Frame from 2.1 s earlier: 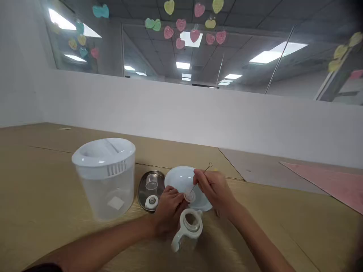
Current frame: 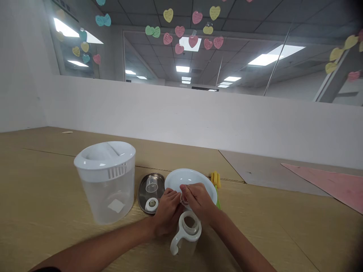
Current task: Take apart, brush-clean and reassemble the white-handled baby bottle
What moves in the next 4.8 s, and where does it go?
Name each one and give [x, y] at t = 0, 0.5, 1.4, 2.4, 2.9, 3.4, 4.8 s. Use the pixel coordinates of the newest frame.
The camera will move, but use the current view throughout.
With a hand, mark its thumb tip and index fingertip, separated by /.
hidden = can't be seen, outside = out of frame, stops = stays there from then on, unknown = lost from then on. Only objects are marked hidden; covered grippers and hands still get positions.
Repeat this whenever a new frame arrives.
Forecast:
right hand: [182, 186]/[188, 205] [183, 199]/[191, 214] [171, 208]/[176, 218] [170, 206]/[180, 217] [172, 203]/[181, 215] [175, 201]/[175, 208] [183, 199]/[194, 205]

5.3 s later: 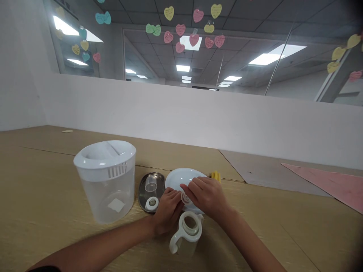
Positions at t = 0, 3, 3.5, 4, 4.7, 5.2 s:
thin wire straw brush: hidden [197, 201] [199, 207] [208, 192] [191, 187] [193, 194]
left hand: [183, 199]/[186, 205] [186, 207]/[185, 214] unknown
right hand: [183, 186]/[194, 195] [189, 192]/[201, 211] [187, 198]/[199, 218] [203, 182]/[215, 205] [194, 189]/[195, 192] [201, 195]/[193, 198]

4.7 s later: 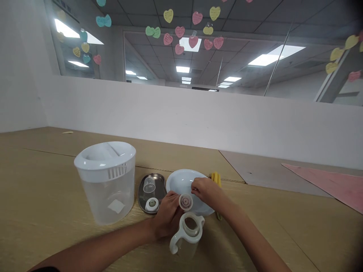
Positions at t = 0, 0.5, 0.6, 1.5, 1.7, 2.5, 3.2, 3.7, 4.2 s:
thin wire straw brush: [191, 187] [193, 194] [193, 196] [190, 194] stops
clear silicone nipple with weighted straw: [185, 202] [184, 200] [184, 198] [208, 180] [209, 186] [211, 188] [202, 204] [199, 214] [192, 223]
white screw collar ring: [152, 205] [152, 205] [152, 205] [152, 205] [152, 205] [152, 205] hidden hidden [162, 188]
left hand: [185, 205]/[187, 211] [184, 203]/[187, 209] [183, 202]/[188, 208] [182, 199]/[187, 195] [181, 199]/[188, 198] [183, 199]/[188, 201] [175, 188]/[170, 194] [167, 200]/[157, 207] [154, 189]/[157, 194]
right hand: [194, 189]/[195, 193] [201, 196]/[193, 199] [200, 194]/[192, 197] [200, 179]/[198, 173] [199, 186]/[197, 179] [201, 188]/[199, 180] [193, 211]/[195, 204] [193, 229]/[192, 212] [186, 215]/[187, 196]

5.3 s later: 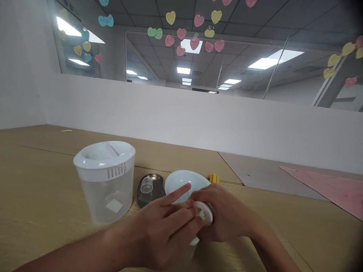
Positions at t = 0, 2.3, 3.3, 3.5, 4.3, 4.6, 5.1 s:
clear silicone nipple with weighted straw: hidden [198, 235] [206, 226] [202, 221] [198, 217] stops
white screw collar ring: [203, 213] [192, 235] [194, 227] [189, 224] stops
clear baby bottle with white handles: [191, 242] [185, 246] [187, 232] stops
right hand: [197, 230]/[202, 222] [192, 241]/[187, 218] [198, 229]/[193, 211] [196, 225]/[196, 209] [194, 220]/[191, 212] stops

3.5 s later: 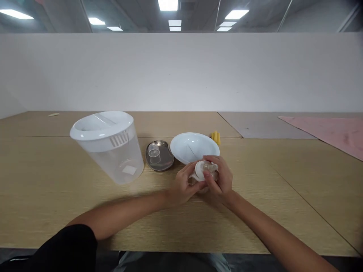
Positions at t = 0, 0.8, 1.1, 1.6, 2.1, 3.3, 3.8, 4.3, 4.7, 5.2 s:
clear silicone nipple with weighted straw: [210, 168] [207, 165] [206, 165] [207, 165] [207, 165] [203, 163] stops
left hand: [209, 183]/[207, 164] [207, 183]/[199, 162] [207, 183]/[200, 162] unknown
right hand: [205, 171]/[205, 160] [203, 168]/[200, 162] [204, 168]/[201, 162] [204, 168]/[200, 163] [203, 168]/[201, 164] [210, 177]/[207, 179] [201, 194]/[197, 191] [201, 195]/[196, 192] [210, 172]/[210, 164] [209, 178]/[209, 172]

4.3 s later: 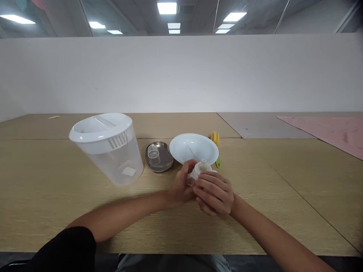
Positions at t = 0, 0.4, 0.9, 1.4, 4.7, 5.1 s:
right hand: [199, 196]/[194, 193] [209, 172]/[208, 164] [207, 179]/[207, 173] [211, 177]/[210, 173] [202, 189]/[196, 187] [203, 176]/[204, 164]

